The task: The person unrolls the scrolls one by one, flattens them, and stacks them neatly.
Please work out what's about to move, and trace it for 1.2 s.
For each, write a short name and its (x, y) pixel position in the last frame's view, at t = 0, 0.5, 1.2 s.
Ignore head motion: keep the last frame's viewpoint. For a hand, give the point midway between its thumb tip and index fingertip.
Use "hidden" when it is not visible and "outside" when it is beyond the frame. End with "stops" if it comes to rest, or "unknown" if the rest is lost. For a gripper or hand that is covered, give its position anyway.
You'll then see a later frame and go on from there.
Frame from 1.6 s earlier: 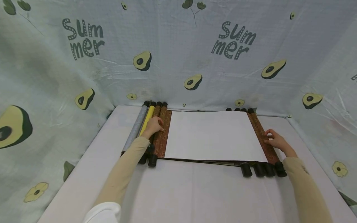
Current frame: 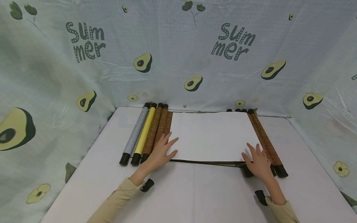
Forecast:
left hand: (175, 145) (188, 143) unknown
right hand: (243, 149) (215, 148) unknown

